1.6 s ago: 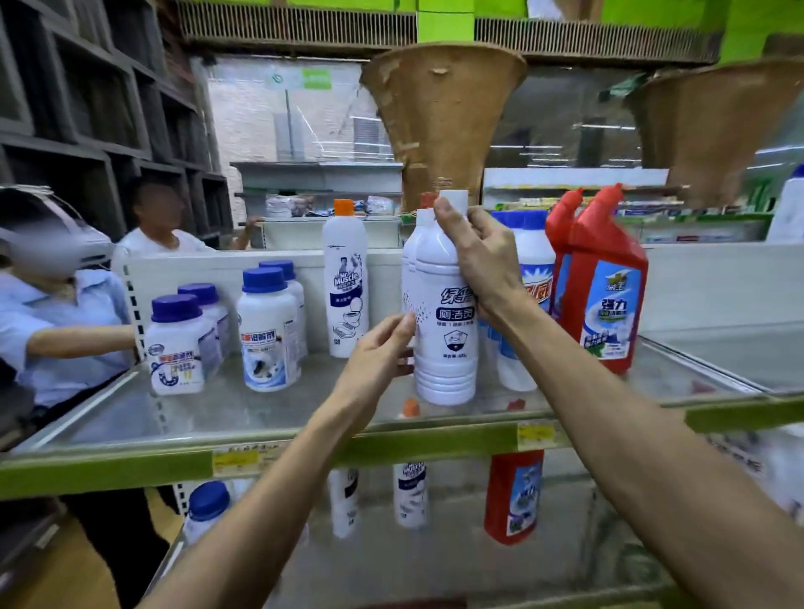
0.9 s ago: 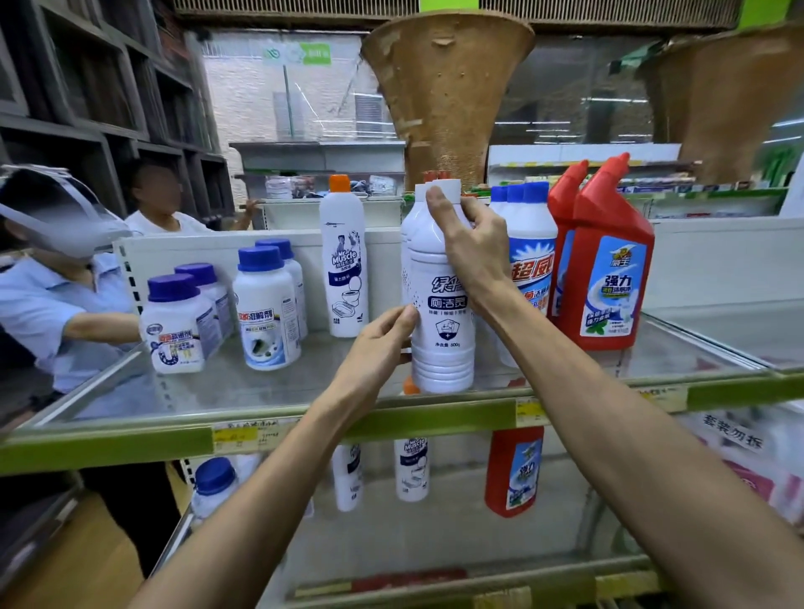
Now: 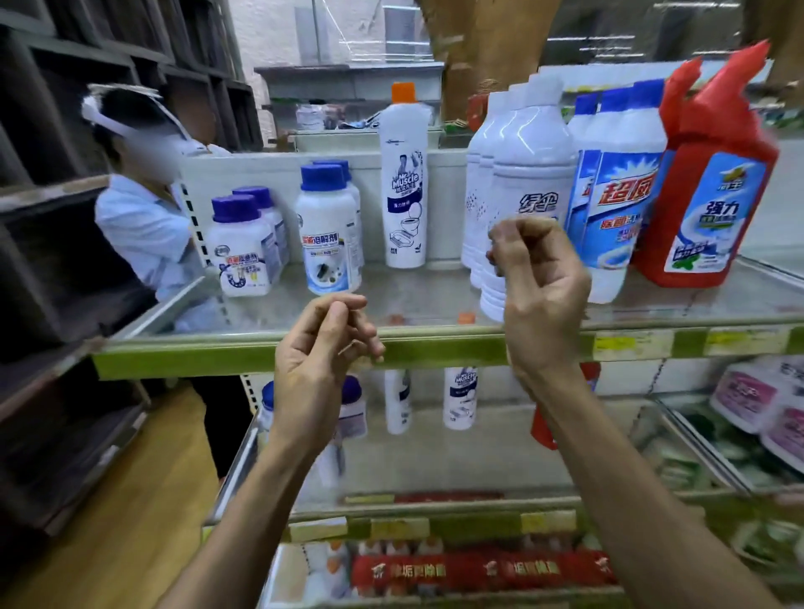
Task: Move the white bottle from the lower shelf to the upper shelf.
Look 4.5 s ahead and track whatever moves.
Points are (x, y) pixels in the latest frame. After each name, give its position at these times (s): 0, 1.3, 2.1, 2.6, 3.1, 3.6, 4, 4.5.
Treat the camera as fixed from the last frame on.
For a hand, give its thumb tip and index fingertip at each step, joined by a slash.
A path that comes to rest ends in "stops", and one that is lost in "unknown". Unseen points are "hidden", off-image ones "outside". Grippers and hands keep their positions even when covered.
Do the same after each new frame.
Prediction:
white Mr Muscle bottle with orange cap: (329, 458) (307, 443) (279, 462) (357, 308) (396, 157) (403, 190) stops
left hand: (341, 311)/(366, 309) (222, 420)/(242, 429) (255, 435)/(279, 443) (299, 360)/(343, 367) (400, 238)/(394, 218) (411, 250)/(400, 228) (405, 243)/(395, 223) (348, 246)/(366, 238)
right hand: (503, 226)/(500, 237) (292, 394)/(310, 401) (275, 381)/(279, 393) (382, 191)/(336, 241) (388, 29)/(393, 48) (391, 107)/(411, 89) (393, 113)/(409, 100) (421, 160)/(423, 160)

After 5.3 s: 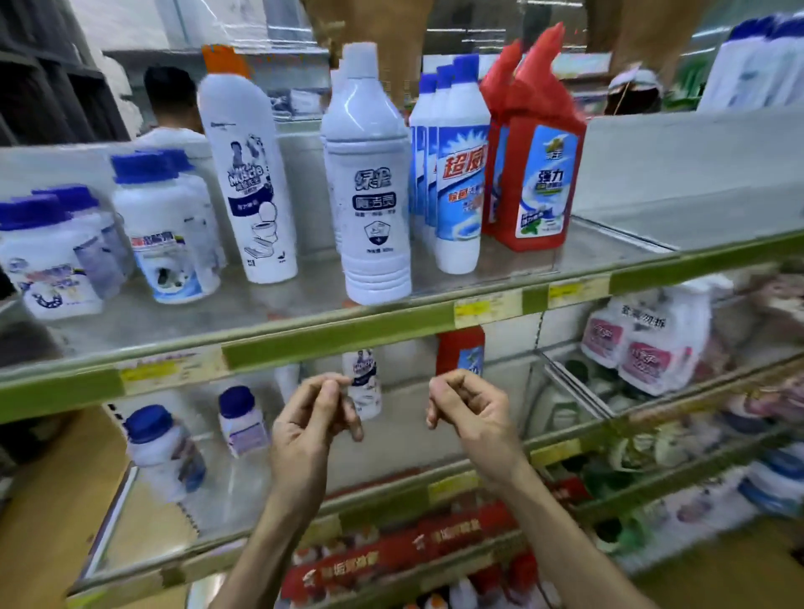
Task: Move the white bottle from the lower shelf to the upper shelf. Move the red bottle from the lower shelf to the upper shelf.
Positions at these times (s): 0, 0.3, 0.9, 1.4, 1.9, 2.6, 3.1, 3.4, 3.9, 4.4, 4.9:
red angled-neck cleaner bottle: (461, 354) (461, 354) (461, 354) (476, 379) (522, 446) (654, 223) (648, 146) (600, 149) (569, 164) (562, 167) (562, 167)
left hand: (337, 382)/(352, 383) (440, 376)/(449, 378) (450, 370)/(440, 367) (471, 376)/(464, 372) (513, 449)/(508, 442) (650, 233)/(632, 227) (646, 160)/(617, 147) (602, 156)/(579, 144) (576, 172)/(550, 159) (547, 213)/(536, 199) (362, 328)/(383, 327)
right hand: (433, 383)/(431, 402) (503, 370)/(504, 383) (496, 339)/(490, 329) (483, 335)/(472, 349) (538, 401)/(521, 410) (730, 145)/(675, 182) (734, 71)/(666, 110) (664, 81)/(616, 114) (618, 110)/(585, 136) (596, 176)/(603, 178) (444, 302)/(448, 323)

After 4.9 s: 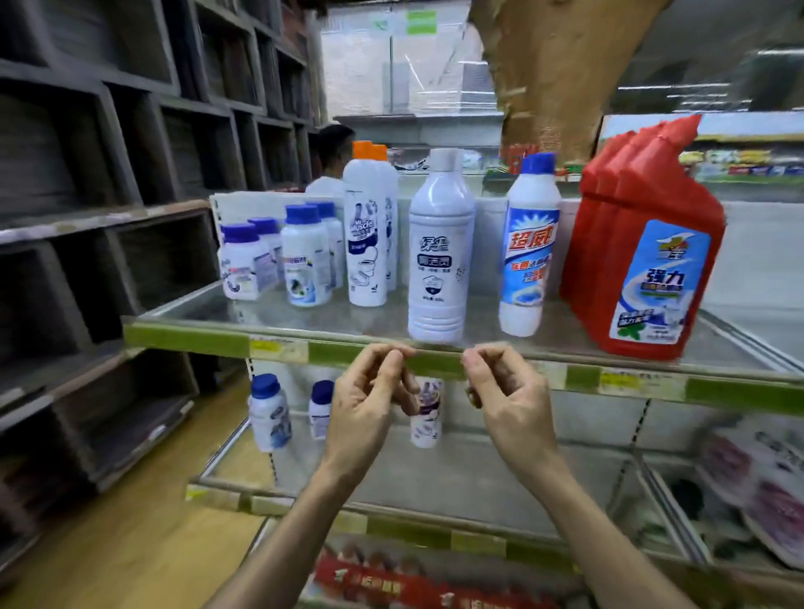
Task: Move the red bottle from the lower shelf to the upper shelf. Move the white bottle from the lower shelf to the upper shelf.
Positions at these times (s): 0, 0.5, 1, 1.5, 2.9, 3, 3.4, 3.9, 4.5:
squat white bottle with blue cap: (269, 413) (269, 413) (269, 413) (270, 412) (154, 376) (174, 369) (225, 269) (279, 254) (288, 270)
left hand: (394, 354)/(411, 358) (209, 394)/(228, 396) (200, 409)/(217, 412) (225, 410)/(240, 413) unknown
right hand: (466, 352)/(464, 370) (295, 407)/(289, 423) (266, 413)/(279, 404) (244, 398)/(263, 380) (101, 279)/(145, 303) (105, 272)/(147, 294) (169, 179)/(220, 198) (243, 182)/(275, 191) (252, 206)/(288, 212)

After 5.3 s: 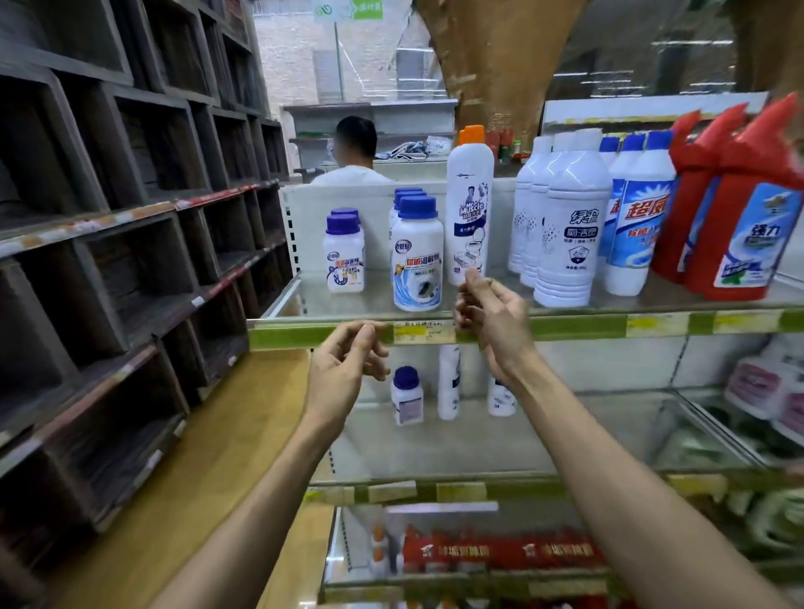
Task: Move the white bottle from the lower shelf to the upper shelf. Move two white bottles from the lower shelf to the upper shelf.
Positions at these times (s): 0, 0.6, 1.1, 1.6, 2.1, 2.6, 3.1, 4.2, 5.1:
white Mr Muscle bottle with orange cap: (448, 379) (448, 379) (448, 379) (456, 368) (455, 385) (452, 429) (419, 479) (424, 250) (419, 246)
white Mr Muscle bottle with orange cap: (501, 392) (501, 392) (501, 392) (501, 392) (510, 378) (504, 428) (513, 482) (512, 179) (481, 202)
left hand: (369, 329)/(382, 330) (415, 401)/(431, 405) (460, 405)/(472, 410) (467, 361)/(459, 354) (448, 353)/(456, 363) (444, 389)/(459, 401) (409, 417)/(434, 439) (409, 188)/(444, 221) (401, 188)/(436, 216)
right hand: (465, 273)/(459, 291) (529, 376)/(527, 395) (554, 392)/(552, 406) (516, 362)/(522, 356) (505, 357)/(499, 361) (498, 393)/(492, 399) (504, 413)/(495, 430) (501, 149)/(496, 168) (474, 186)/(479, 197)

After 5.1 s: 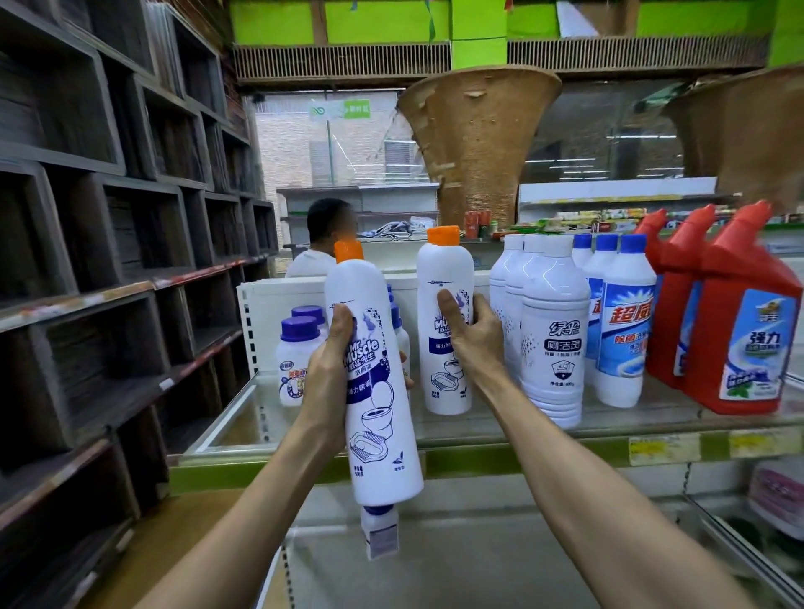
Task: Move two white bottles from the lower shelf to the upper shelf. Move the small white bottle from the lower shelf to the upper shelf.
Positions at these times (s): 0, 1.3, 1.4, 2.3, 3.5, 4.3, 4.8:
white Mr Muscle bottle with orange cap: (372, 377) (441, 343) (444, 322) (448, 333) (455, 322) stops
left hand: (351, 309)/(393, 337) (444, 332)/(452, 342) (458, 360)/(453, 348) (466, 392)/(449, 365) (339, 466)/(347, 465) (312, 553)/(325, 547) (326, 565)/(330, 563)
right hand: (441, 294)/(448, 304) (425, 203)/(427, 244) (434, 192)/(431, 228) (451, 225)/(437, 248) (470, 412)/(458, 419) (355, 528)/(380, 485) (373, 505)/(370, 501)

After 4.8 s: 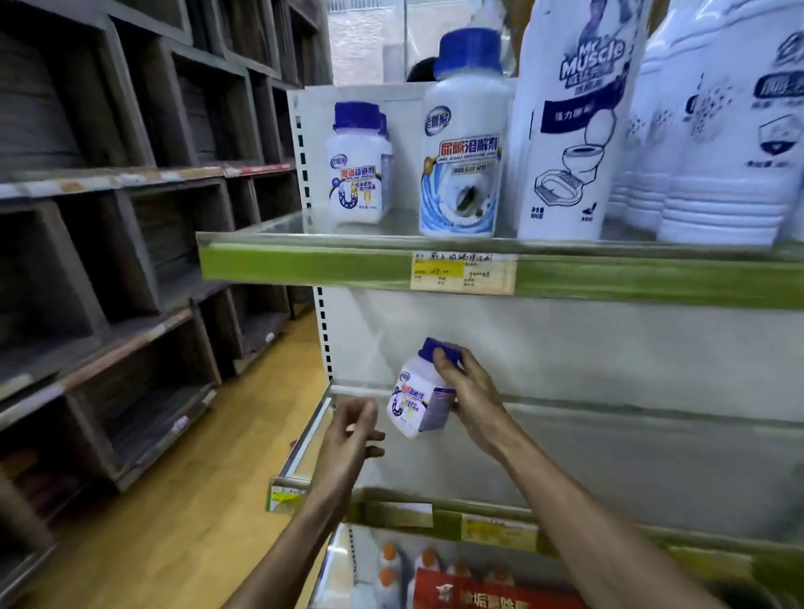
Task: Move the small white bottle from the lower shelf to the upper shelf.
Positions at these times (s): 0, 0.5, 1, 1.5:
small white bottle with purple cap: (422, 390) (411, 454) (173, 357) (272, 98)
left hand: (374, 400)/(378, 404) (372, 457)/(388, 454) (62, 379)/(193, 379) (276, 161)/(273, 125)
right hand: (430, 354)/(428, 352) (419, 382)/(402, 390) (184, 151)/(205, 234) outside

